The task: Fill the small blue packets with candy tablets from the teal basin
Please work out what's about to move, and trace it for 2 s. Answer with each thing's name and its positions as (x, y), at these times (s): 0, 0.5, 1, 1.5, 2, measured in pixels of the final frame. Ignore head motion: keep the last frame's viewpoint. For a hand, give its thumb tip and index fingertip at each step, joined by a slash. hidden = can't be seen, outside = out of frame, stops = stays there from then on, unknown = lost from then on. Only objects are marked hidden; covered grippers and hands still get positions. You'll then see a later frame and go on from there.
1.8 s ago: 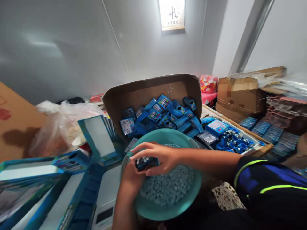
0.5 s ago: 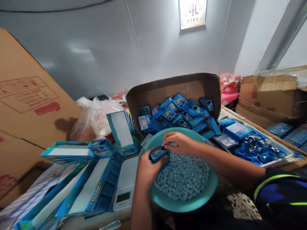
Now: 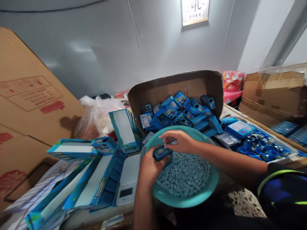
small blue candy packet: (162, 153) (161, 151) (159, 148) stops
left hand: (169, 156)/(163, 147) (167, 152)/(160, 145) (165, 149)/(159, 144) (162, 150)/(156, 144) (162, 149)/(154, 144)
right hand: (164, 147)/(159, 142) (172, 143)/(170, 142) (188, 202)/(177, 173) unknown

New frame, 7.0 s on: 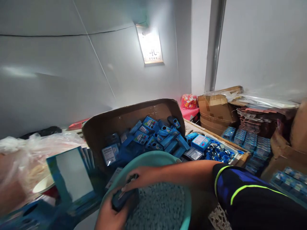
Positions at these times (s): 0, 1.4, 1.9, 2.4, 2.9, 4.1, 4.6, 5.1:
small blue candy packet: (124, 198) (123, 201) (123, 199) (83, 221) outside outside outside (118, 198)
left hand: (134, 194)/(125, 189) (130, 198)/(124, 191) (129, 198)/(119, 190) (91, 215)/(71, 221) outside outside outside (123, 195)/(112, 192)
right hand: (119, 194)/(126, 190) (129, 187)/(128, 186) (127, 180)/(125, 185) (129, 194)/(127, 199) outside outside/(128, 229) outside unknown

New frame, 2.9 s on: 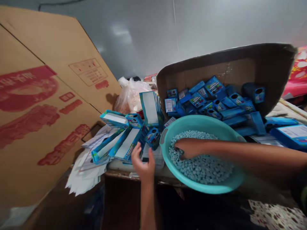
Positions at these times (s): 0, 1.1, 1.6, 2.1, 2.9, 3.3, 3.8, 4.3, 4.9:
small blue candy packet: (153, 137) (153, 137) (148, 135) (171, 130) (173, 131) (173, 134) (184, 140) stops
handful of pale blue candy tablets: hidden hidden hidden hidden (184, 139) (185, 131) (188, 123) (188, 120) (187, 120)
left hand: (151, 151)/(141, 150) (147, 159)/(145, 157) (154, 135)/(143, 127) (176, 130)/(168, 125) (176, 134)/(170, 128) (178, 136)/(173, 129) (185, 145)/(182, 135) (187, 145)/(184, 135) (188, 146)/(184, 135)
right hand: (182, 161)/(176, 154) (182, 165)/(173, 149) (187, 180)/(175, 163) unknown

